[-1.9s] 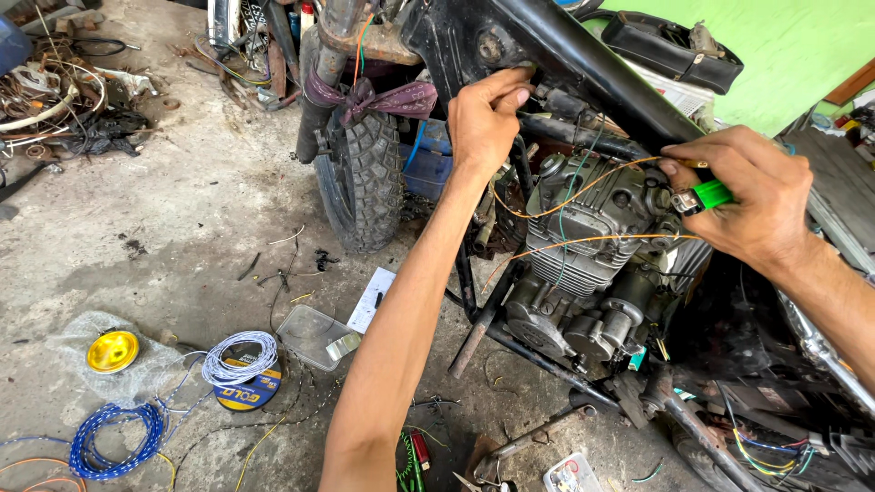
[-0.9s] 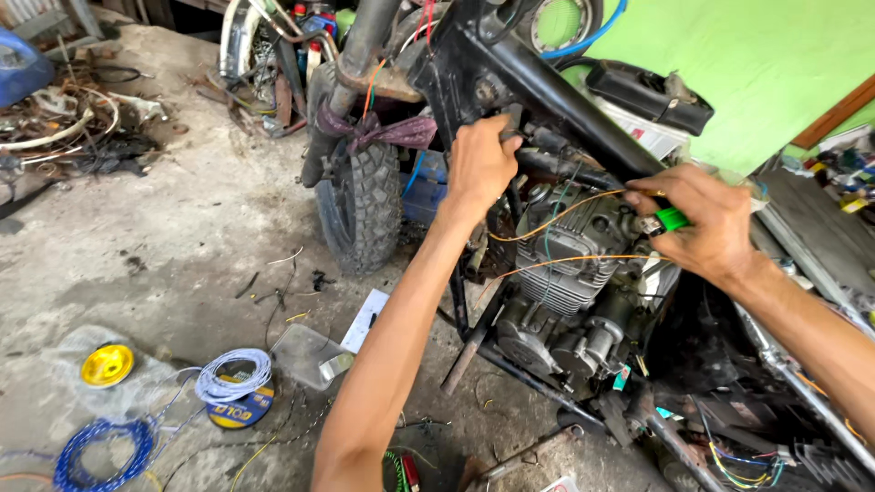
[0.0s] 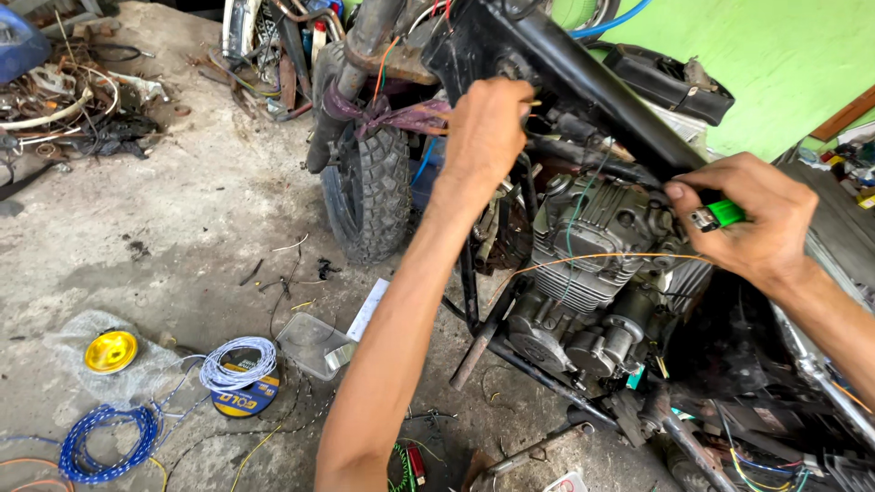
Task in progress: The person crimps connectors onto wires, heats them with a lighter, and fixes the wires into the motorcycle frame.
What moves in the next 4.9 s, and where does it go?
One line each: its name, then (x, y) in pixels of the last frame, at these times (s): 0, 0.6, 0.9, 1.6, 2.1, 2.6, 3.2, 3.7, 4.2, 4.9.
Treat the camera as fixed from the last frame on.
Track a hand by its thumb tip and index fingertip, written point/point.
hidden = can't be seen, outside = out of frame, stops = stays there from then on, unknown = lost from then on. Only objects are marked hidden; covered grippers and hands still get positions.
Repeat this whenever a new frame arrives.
green lighter: (716, 215) (727, 217) (729, 217) (729, 217) (726, 217) (726, 215) (740, 208) (747, 209) (750, 213) (753, 180)
short yellow-orange wire: (533, 104) (429, 130) (427, 137) (428, 142) (426, 126) stops
left hand: (530, 113)/(534, 102) (528, 126)/(552, 98) (531, 128)/(558, 95) (533, 115)/(554, 95) (539, 107)/(555, 95) (536, 115)/(551, 102) (550, 100)/(557, 86) (538, 109)/(541, 109) (554, 102)/(553, 99) (554, 107)/(552, 108)
right hand: (676, 180)/(679, 182) (678, 189)/(683, 191) (684, 183)/(689, 185) (682, 184)/(683, 189) (679, 181)/(686, 185) (681, 176)/(686, 182) (697, 170)/(706, 177) (702, 168)/(712, 179) (706, 170)/(714, 185) (714, 148)/(722, 159)

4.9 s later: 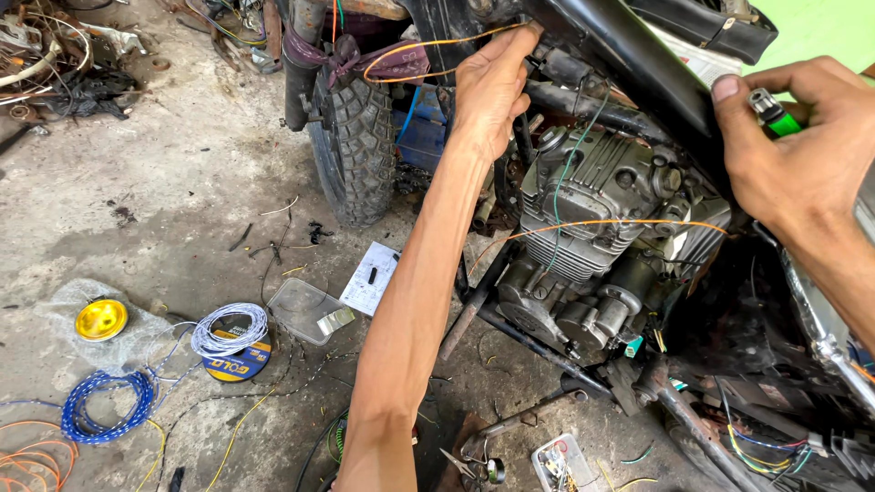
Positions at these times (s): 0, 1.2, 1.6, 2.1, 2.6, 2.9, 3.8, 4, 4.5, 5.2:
green lighter: (774, 113) (783, 114) (779, 110) (784, 103) (777, 102) (764, 107) (513, 51) (514, 52) (511, 55) (567, 211)
short yellow-orange wire: (390, 57) (396, 72) (406, 83) (399, 65) (463, 59) (449, 3) (430, 49) (438, 55) (431, 55) (546, 84)
long orange wire: (611, 221) (611, 221) (611, 221) (611, 221) (611, 221) (611, 221) (611, 221) (611, 221) (611, 221) (521, 213)
left hand: (538, 31)/(537, 33) (534, 24)/(528, 37) (534, 20)/(534, 17) (544, 63)/(528, 48) (455, 72)/(440, 109) (442, 51)/(433, 73) (421, 56)/(421, 49) (436, 84)/(429, 35) (414, 61)/(416, 55) (530, 138)/(524, 123)
right hand: (728, 76)/(738, 89) (733, 78)/(742, 91) (733, 75)/(740, 90) (745, 70)/(747, 94) (750, 72)/(743, 76) (749, 80)/(753, 85) (453, 2)/(446, 47) (450, 7)/(448, 52) (449, 12)/(450, 53) (581, 213)/(574, 212)

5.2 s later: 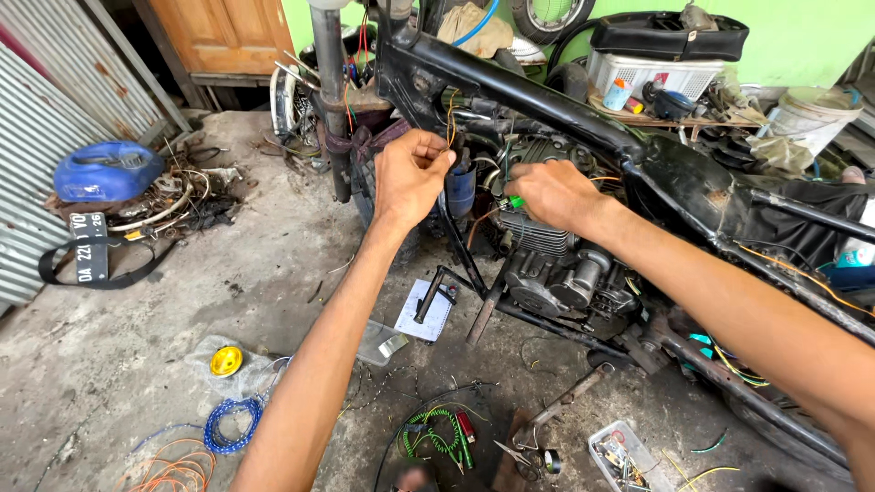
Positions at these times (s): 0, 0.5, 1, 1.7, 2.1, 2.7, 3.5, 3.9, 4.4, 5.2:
green lighter: (511, 202) (525, 150) (525, 151) (627, 124) (606, 150) (626, 153) (605, 172) (580, 158) (576, 170) (699, 235)
short yellow-orange wire: (450, 126) (431, 124) (454, 125) (506, 133) (520, 128) (510, 120) (505, 117) (498, 117) (487, 130) (485, 143)
long orange wire: (489, 215) (472, 134) (485, 154) (575, 155) (568, 152) (585, 143) (572, 146) (561, 138) (551, 153) (576, 176)
left hand: (450, 156)/(445, 149) (417, 152)/(418, 135) (472, 165)/(469, 149) (545, 183)/(523, 176) (622, 183)/(593, 166) (547, 129)/(552, 144) (541, 128)/(541, 137) (543, 132)/(537, 132) (533, 142)/(530, 141) (507, 164)/(506, 180)
right hand: (520, 201)/(517, 202) (505, 158)/(501, 148) (501, 154)/(489, 147) (603, 121)/(601, 109) (589, 163)/(600, 169) (605, 153)/(599, 144) (592, 162)/(587, 160) (568, 147)/(573, 147) (561, 163)/(577, 166) (670, 224)/(669, 216)

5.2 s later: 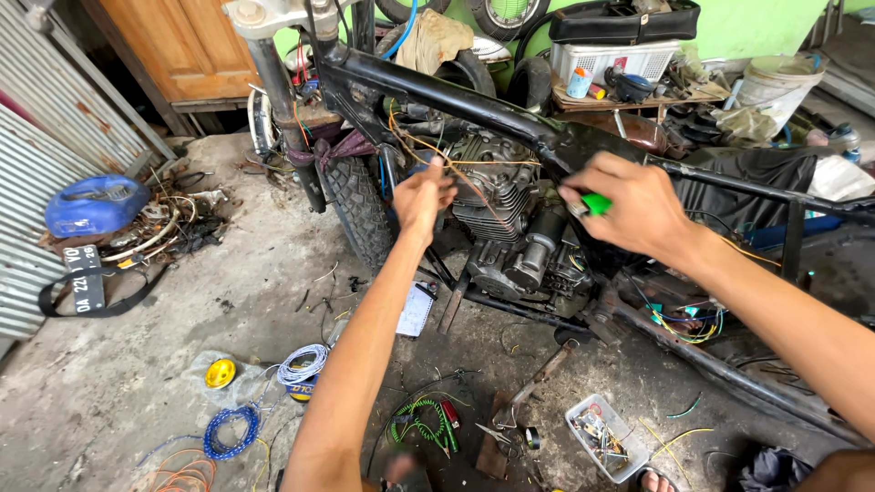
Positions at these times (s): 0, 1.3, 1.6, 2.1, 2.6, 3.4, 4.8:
green lighter: (592, 205) (681, 369) (585, 425) (488, 447) (498, 459) stops
short yellow-orange wire: (410, 142) (426, 156) stops
left hand: (438, 158)/(443, 173) (413, 346)/(397, 340) (427, 337)/(413, 329) (413, 348)/(401, 338) (395, 357)/(388, 348) (434, 337)/(419, 324) (454, 332)/(439, 326)
right hand: (570, 198)/(569, 191) (680, 391)/(673, 362) (597, 438)/(587, 421) (492, 461)/(488, 444) (559, 442)/(565, 440) (681, 350)/(674, 336) (804, 302)/(816, 254)

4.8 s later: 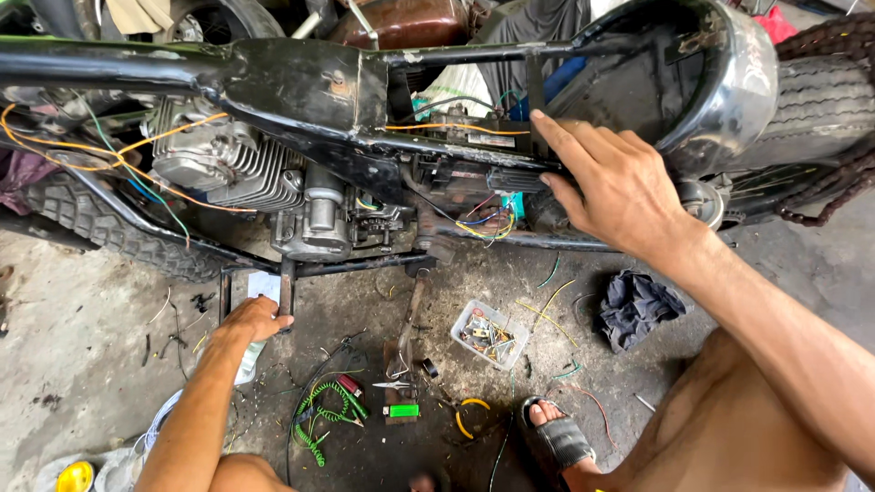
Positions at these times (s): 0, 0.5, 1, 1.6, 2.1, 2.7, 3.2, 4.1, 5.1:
left hand: (292, 323)/(279, 321) (291, 320)/(275, 318) (286, 318)/(266, 298) (328, 260)/(310, 233) (330, 238)/(333, 221) (331, 243)/(335, 218) (319, 240)/(325, 218) stops
right hand: (547, 174)/(536, 118) (508, 187)/(534, 111) (504, 188)/(532, 133) (499, 184)/(533, 143) (507, 176)/(525, 118) (509, 177)/(528, 113) (507, 177)/(526, 107) (509, 178)/(533, 107) (509, 180)/(526, 114)

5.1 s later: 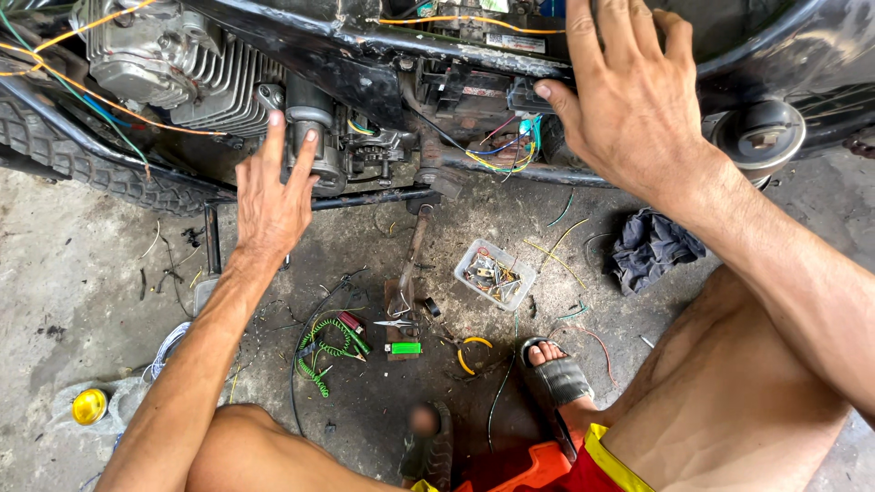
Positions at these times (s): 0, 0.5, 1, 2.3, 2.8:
left hand: (309, 175)/(311, 135) (312, 171)/(313, 134) (309, 169)/(304, 132) (340, 165)/(327, 123) (336, 164)/(326, 133)
right hand: (540, 90)/outside (541, 88)/(571, 6) (543, 86)/outside (557, 71)/outside (550, 73)/outside

